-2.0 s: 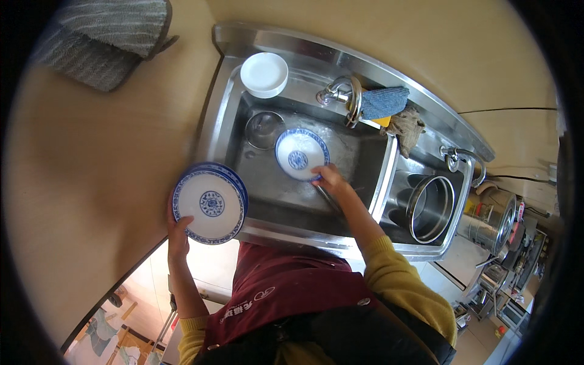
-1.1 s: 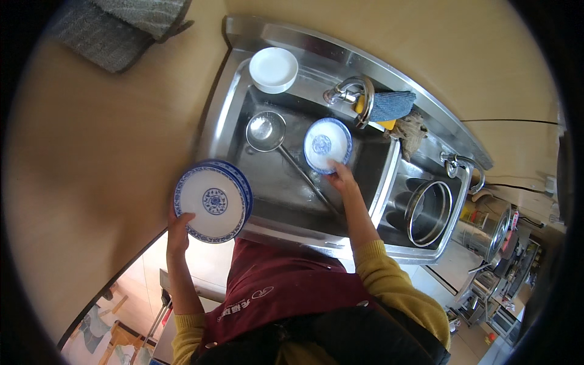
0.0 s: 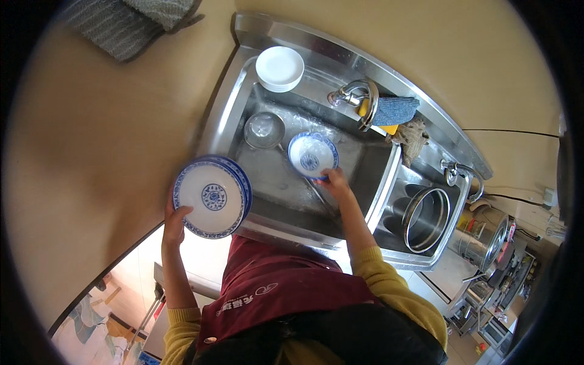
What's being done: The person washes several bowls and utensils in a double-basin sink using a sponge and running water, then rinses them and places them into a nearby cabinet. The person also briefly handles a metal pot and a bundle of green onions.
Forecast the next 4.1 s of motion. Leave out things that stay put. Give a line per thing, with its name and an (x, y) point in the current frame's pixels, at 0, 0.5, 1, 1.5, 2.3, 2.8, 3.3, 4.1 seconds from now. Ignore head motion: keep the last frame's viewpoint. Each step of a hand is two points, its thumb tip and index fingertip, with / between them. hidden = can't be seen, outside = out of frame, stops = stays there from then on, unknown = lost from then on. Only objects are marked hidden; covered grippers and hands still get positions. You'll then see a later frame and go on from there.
blue-and-white patterned bowl: (313, 155) (314, 146) (332, 160) (252, 186) (218, 191) (286, 190) (303, 205) (150, 281)
stack of blue-and-white bowls: (212, 196) (212, 196) (216, 194) (210, 192) (213, 196) (270, 190) (285, 202) (145, 282)
shallow blue-and-white dish: hidden hidden hidden hidden hidden (270, 177) (274, 207) (116, 301)
left hand: (189, 210)/(181, 181) (189, 210)/(179, 182) (193, 203)/(184, 180) (197, 189)/(195, 174) (180, 182)/(199, 176) (290, 221)/(275, 167) (316, 245)/(290, 198) (127, 286)/(133, 272)
right hand: (324, 170)/(324, 165) (321, 158)/(325, 151) (353, 181)/(356, 161) (284, 198)/(289, 173) (237, 202)/(250, 170) (272, 187)/(254, 175) (286, 200)/(271, 180) (158, 283)/(155, 266)

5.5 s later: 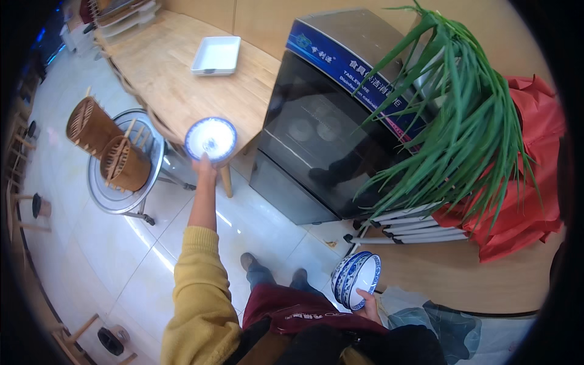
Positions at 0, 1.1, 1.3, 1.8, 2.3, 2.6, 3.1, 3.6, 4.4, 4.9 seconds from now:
blue-and-white patterned bowl: (363, 280) (291, 313) (283, 331) (272, 339) (274, 314) (289, 280) (283, 213) (295, 169) (300, 131) (302, 137)
stack of blue-and-white bowls: (347, 279) (294, 315) (285, 332) (274, 341) (274, 318) (289, 283) (277, 221) (286, 171) (296, 132) (298, 138)
shallow blue-and-white dish: (211, 141) (228, 137) stops
glass lower door of the disinfection cabinet: (287, 193) (287, 193) (287, 193) (276, 198) (246, 215) (228, 204) stops
left hand: (206, 152)/(198, 147) (272, 303)/(288, 297) (263, 325)/(277, 316) (252, 332)/(265, 323) (257, 297)/(273, 293) (274, 267)/(290, 266) (264, 204)/(277, 205) (270, 182)/(273, 174) (273, 188)/(268, 179) (273, 186)/(271, 178)
right hand: (358, 291)/(356, 280) (344, 220)/(348, 213) (330, 215)/(336, 210) (310, 239)/(318, 233) (315, 318)/(305, 320) (316, 286)/(314, 286) (293, 233)/(291, 226) (295, 181)/(294, 172) (301, 128)/(300, 122) (323, 129)/(318, 128)

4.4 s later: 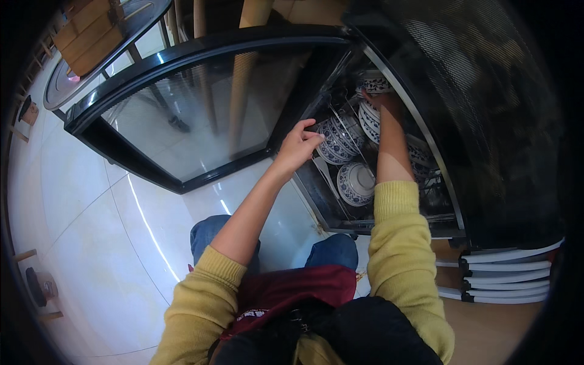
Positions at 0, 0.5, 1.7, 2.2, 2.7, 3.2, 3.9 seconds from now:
glass lower door of the disinfection cabinet: (196, 109) (196, 109) (214, 171) (308, 288) hidden hidden hidden
left hand: (324, 136)/(314, 123) (325, 134)/(321, 123) (160, 150)/(151, 140) (330, 296)/(323, 277) outside outside/(472, 364) (491, 356)/(491, 354)
right hand: (382, 75)/(379, 72) (419, 84)/(408, 82) outside unknown

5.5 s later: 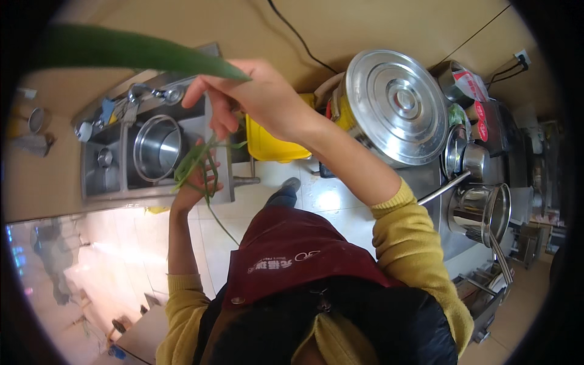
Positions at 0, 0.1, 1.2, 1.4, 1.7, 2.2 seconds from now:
strands of green onion: (196, 166) (192, 191) (109, 331) (106, 331) (95, 315) (88, 301)
left hand: (219, 182)/(201, 140) (203, 214)/(188, 162) (112, 345)/(105, 338) (108, 346)/(102, 338) (92, 313)/(94, 309) (90, 297)/(94, 293)
right hand: (208, 66)/(195, 102) (201, 94)/(186, 131) unknown

